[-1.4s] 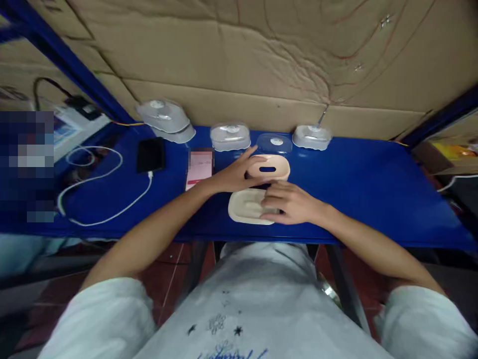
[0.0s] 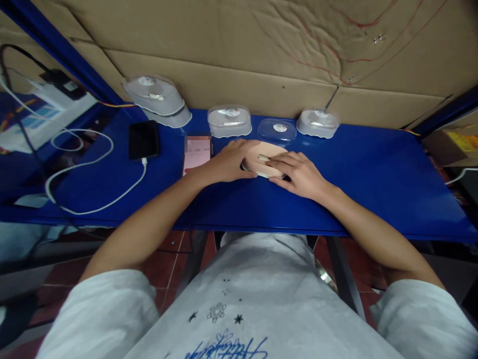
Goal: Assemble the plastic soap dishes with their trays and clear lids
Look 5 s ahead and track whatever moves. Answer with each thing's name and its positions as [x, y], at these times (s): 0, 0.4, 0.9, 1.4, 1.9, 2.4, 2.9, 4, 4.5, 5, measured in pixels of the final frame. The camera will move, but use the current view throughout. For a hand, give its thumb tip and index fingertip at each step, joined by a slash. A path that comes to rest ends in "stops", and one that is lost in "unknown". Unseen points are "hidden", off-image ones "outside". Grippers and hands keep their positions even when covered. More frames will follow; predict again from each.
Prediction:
peach soap dish body: [264, 160] [267, 169] [268, 170] [267, 163] [267, 162] [268, 163] [269, 145] [276, 126] stops
cream soap dish tray: [264, 158] [266, 169] [266, 170] hidden hidden hidden hidden hidden hidden hidden
clear lid with sticker: [277, 130] [277, 130] [285, 138] [269, 156] [269, 156] [270, 157] [270, 139] [276, 119] stops
gray soap dish body: [229, 124] [229, 124] [229, 124] [229, 124] [229, 124] [229, 124] [233, 126] [255, 165] [252, 166] [256, 162]
clear lid with sticker: [230, 116] [230, 116] [230, 116] [230, 116] [230, 116] [230, 116] [232, 117] [256, 156] [236, 133] [234, 132]
left hand: [258, 177]/[262, 144] [257, 187]/[267, 152] [260, 190]/[264, 145] [264, 182]/[262, 129] [264, 180]/[265, 137] [262, 184]/[263, 138] [231, 141]/[231, 120] [255, 178]/[258, 153] [236, 149]/[230, 129] [263, 175]/[266, 150]
right hand: [269, 179]/[264, 165] [288, 153]/[276, 140] [286, 153]/[285, 136] [276, 173]/[269, 153] [277, 176]/[268, 154] [275, 179]/[268, 156] [281, 164]/[269, 147] [271, 178]/[267, 144] [269, 182]/[257, 175] [273, 174]/[260, 161]

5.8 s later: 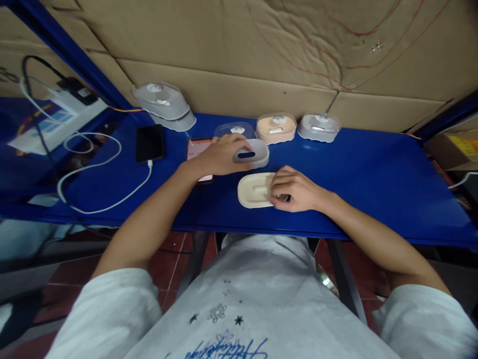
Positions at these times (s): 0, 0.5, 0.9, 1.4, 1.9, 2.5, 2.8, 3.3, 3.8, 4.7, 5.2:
gray soap dish body: [250, 155] [247, 160] [250, 165] [260, 162] [268, 150] [274, 154] [272, 169] [267, 163] [267, 161] [264, 158] [259, 156]
cream soap dish tray: [258, 190] [260, 190] [260, 200] stops
clear lid with sticker: [235, 132] [238, 137] [238, 139] [242, 126] [264, 129] [264, 136] [266, 143] [265, 149] [266, 155] [264, 153] [259, 150]
left hand: [255, 165]/[253, 153] [234, 133]/[241, 129] [238, 151]/[238, 136] [242, 144]/[239, 122] [258, 144]/[254, 127] [265, 146]/[259, 132] [266, 153]/[263, 138] [267, 159]/[265, 143] [267, 173]/[266, 147] [263, 174]/[265, 147] [254, 173]/[256, 145]
right hand: [268, 198]/[275, 202] [268, 190]/[272, 192] [268, 188]/[255, 175] [268, 186]/[258, 174] [267, 176]/[260, 155] [278, 167]/[261, 150] [285, 155]/[271, 152] [281, 166]/[281, 150] [284, 164]/[281, 141] [281, 166]/[275, 145] [272, 202]/[271, 193]

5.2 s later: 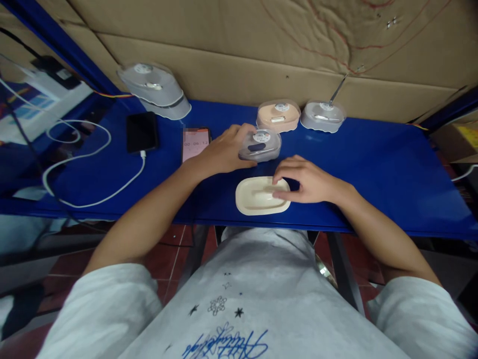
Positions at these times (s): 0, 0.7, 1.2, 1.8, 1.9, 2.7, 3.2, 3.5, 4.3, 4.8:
peach soap dish body: [279, 118] [279, 118] [279, 118] [279, 118] [279, 118] [290, 167] [283, 166] [278, 171] [276, 168] [273, 162]
cream soap dish tray: hidden hidden hidden hidden hidden [289, 167] [286, 166] [282, 171] [278, 169] [271, 181]
clear lid with sticker: [280, 110] [280, 110] [280, 110] [280, 110] [280, 110] [282, 133] [278, 124] stops
gray soap dish body: [260, 148] [275, 160] [271, 165] [242, 124] [241, 119] [233, 113] stops
cream soap dish tray: [263, 195] [277, 176] [270, 165] hidden hidden hidden hidden hidden hidden hidden
clear lid with sticker: [261, 141] [277, 152] [274, 157] [241, 115] [240, 110] [233, 104] stops
left hand: [254, 166]/[257, 136] [265, 178]/[273, 145] [263, 184]/[274, 150] [238, 138]/[238, 109] [240, 133]/[239, 102] [274, 179]/[283, 151] [247, 138]/[245, 134] [273, 171]/[277, 142] [269, 188]/[279, 148] [256, 190]/[274, 143]
right hand: [274, 196]/[273, 187] [299, 144]/[291, 134] [288, 153]/[279, 145] [288, 143]/[290, 118] [286, 142]/[288, 114] [284, 138]/[281, 130] [285, 162]/[279, 151] [278, 184]/[271, 157] [278, 181]/[270, 165] [280, 168]/[276, 155]

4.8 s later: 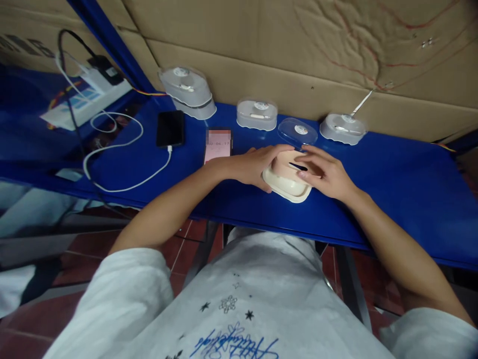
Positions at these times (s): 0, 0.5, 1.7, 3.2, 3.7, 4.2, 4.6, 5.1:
peach soap dish body: [293, 168] [300, 152] [290, 158] [288, 154] [289, 154] [289, 155] [291, 155] [303, 145]
cream soap dish tray: [286, 185] [288, 181] [287, 197] [287, 197] [287, 197] [287, 197] [287, 197] [292, 177]
clear lid with sticker: [298, 132] [298, 132] [310, 140] [289, 148] [290, 148] [290, 148] [292, 149] [306, 137]
left hand: [271, 193]/[293, 149] [274, 197]/[283, 188] [283, 164]/[282, 160] [284, 171]/[284, 138] [283, 172]/[282, 141] [283, 172]/[281, 142] [287, 169]/[286, 136] [283, 194]/[296, 178]
right hand: [298, 174]/[294, 161] [301, 163]/[300, 151] [314, 158]/[316, 138] [298, 174]/[295, 143] [299, 173]/[295, 144] [300, 173]/[296, 143] [297, 174]/[299, 144] [312, 161]/[318, 135]

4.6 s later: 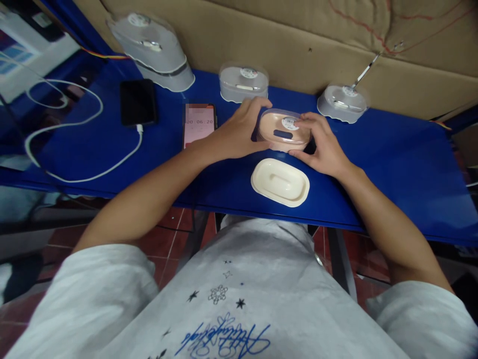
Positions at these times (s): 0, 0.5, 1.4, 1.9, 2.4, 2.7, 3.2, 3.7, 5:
peach soap dish body: [284, 134] [298, 120] [285, 141] [283, 140] [288, 97] [293, 93] stops
cream soap dish tray: [280, 182] [285, 160] [281, 150] hidden hidden hidden hidden hidden hidden
clear lid with sticker: [285, 127] [301, 111] [287, 132] [286, 132] [291, 88] [295, 84] stops
gray soap dish body: [343, 105] [343, 105] [343, 105] [343, 105] [343, 105] [340, 98] [318, 152] [306, 153] [320, 138]
cream soap dish tray: hidden hidden hidden hidden hidden hidden [315, 152] [310, 155] [300, 177]
clear lid with sticker: [345, 97] [345, 97] [345, 97] [345, 97] [345, 97] [342, 93] [342, 111] [339, 106] [339, 106]
left hand: [280, 151]/[278, 111] [275, 179]/[289, 160] [277, 164]/[296, 126] [279, 161]/[287, 119] [272, 157]/[293, 131] [273, 155]/[289, 132] [281, 177]/[305, 151] [285, 171]/[301, 136] [281, 194]/[298, 168]
right hand: [291, 157]/[293, 121] [307, 141]/[315, 110] [288, 166]/[289, 126] [290, 163]/[290, 126] [293, 112]/[299, 86] [330, 111]/[342, 86] [333, 130]/[338, 112] [307, 174]/[302, 136] [338, 132]/[321, 120]

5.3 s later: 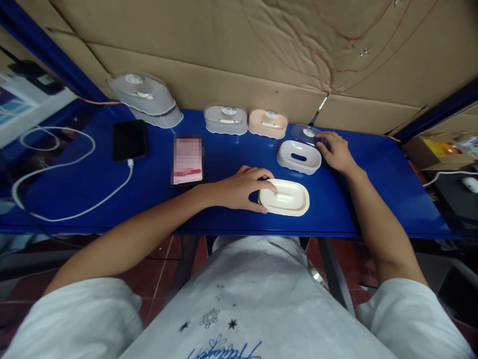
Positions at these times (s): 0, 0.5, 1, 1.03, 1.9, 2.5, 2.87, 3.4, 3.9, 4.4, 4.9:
gray soap dish body: [299, 158] [299, 158] [300, 161] [301, 162] [301, 158] [290, 166] [283, 183] [285, 186] [281, 185] [281, 185] [278, 181]
cream soap dish tray: [284, 197] [279, 181] [278, 182] [278, 183] [278, 184] [283, 190] [283, 199] [283, 202] [280, 201] [277, 186] [275, 182]
clear lid with sticker: [307, 135] [305, 138] [299, 154] [300, 154] [300, 153] [289, 159] [281, 175] [282, 179] [278, 179] [277, 179] [275, 176]
left hand: [266, 212]/[276, 195] [264, 196]/[273, 174] [263, 196]/[274, 172] [263, 196]/[274, 171] [263, 196]/[274, 173] [265, 195]/[272, 148] [270, 197]/[279, 157] [272, 204]/[285, 157] [273, 204]/[283, 155] [270, 201]/[279, 158] [268, 200]/[278, 154]
right hand: [316, 143]/[312, 135] [315, 146]/[312, 130] [299, 169]/[305, 150] [300, 167]/[306, 149] [301, 172]/[303, 149] [293, 181]/[294, 151] [283, 201]/[279, 168] [285, 206]/[279, 168] [282, 207]/[274, 168] [284, 212]/[276, 168] [280, 208]/[273, 165]

